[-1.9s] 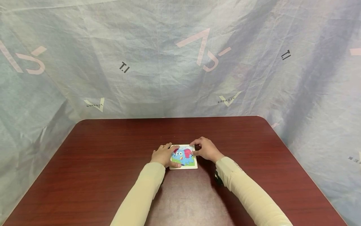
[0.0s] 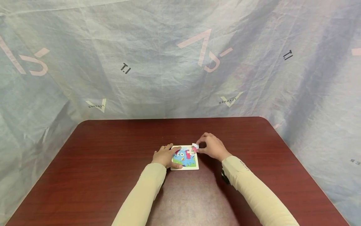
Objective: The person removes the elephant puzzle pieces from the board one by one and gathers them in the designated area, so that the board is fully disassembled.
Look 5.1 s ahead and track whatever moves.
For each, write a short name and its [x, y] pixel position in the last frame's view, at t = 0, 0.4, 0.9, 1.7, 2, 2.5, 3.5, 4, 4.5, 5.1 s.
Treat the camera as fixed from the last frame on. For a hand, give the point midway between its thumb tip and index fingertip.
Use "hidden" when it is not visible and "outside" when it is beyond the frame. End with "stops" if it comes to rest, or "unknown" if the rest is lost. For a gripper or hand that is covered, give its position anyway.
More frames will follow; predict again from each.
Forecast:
pink and white puzzle piece: [195, 148] [200, 148] [204, 149] [203, 150] [203, 150] [202, 150] stops
right hand: [198, 149] [204, 149] [208, 149] [207, 150] [207, 150] [206, 150] [204, 150] [205, 148] [204, 149] [195, 151]

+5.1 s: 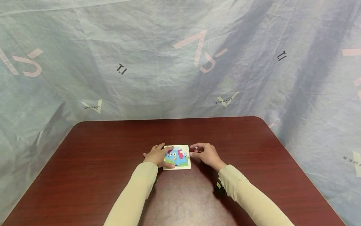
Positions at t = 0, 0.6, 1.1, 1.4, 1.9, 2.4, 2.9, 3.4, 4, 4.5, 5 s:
right hand: [192, 151] [187, 155] stops

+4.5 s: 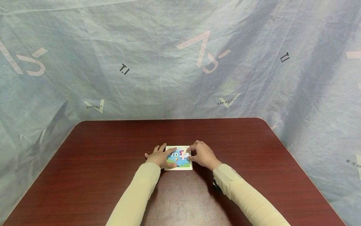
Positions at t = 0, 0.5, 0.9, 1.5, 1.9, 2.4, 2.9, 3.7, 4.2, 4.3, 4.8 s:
pink and blue puzzle piece: [185, 156] [185, 155] [185, 155] [187, 154] [187, 153] [187, 153] [188, 152] [195, 149] [202, 148] [204, 148] [209, 149]
right hand: [189, 157] [189, 157] [188, 158] [190, 157] [190, 155] [191, 156] [192, 154] [199, 150] [207, 149] [209, 149] [214, 149]

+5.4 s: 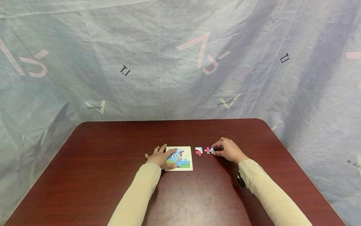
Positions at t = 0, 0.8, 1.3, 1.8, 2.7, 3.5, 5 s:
right hand: [214, 151] [214, 150] [211, 151] [205, 154] [193, 159] [187, 162] [189, 161]

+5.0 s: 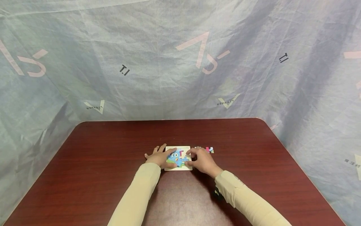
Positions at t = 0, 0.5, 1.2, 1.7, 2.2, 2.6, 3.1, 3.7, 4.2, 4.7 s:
blue and green puzzle piece: [185, 161] [185, 161] [185, 160] [188, 158] [193, 156] [198, 154] [208, 153] [217, 151] [220, 149] [220, 149]
right hand: [188, 161] [188, 163] [188, 162] [191, 159] [197, 158] [202, 156] [211, 155] [220, 152] [223, 150] [223, 151]

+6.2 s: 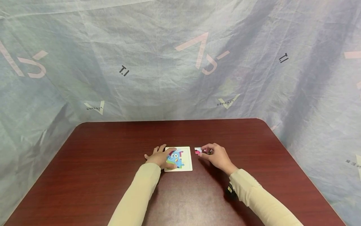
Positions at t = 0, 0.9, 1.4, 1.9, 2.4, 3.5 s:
right hand: [203, 153] [188, 153] [185, 153] stops

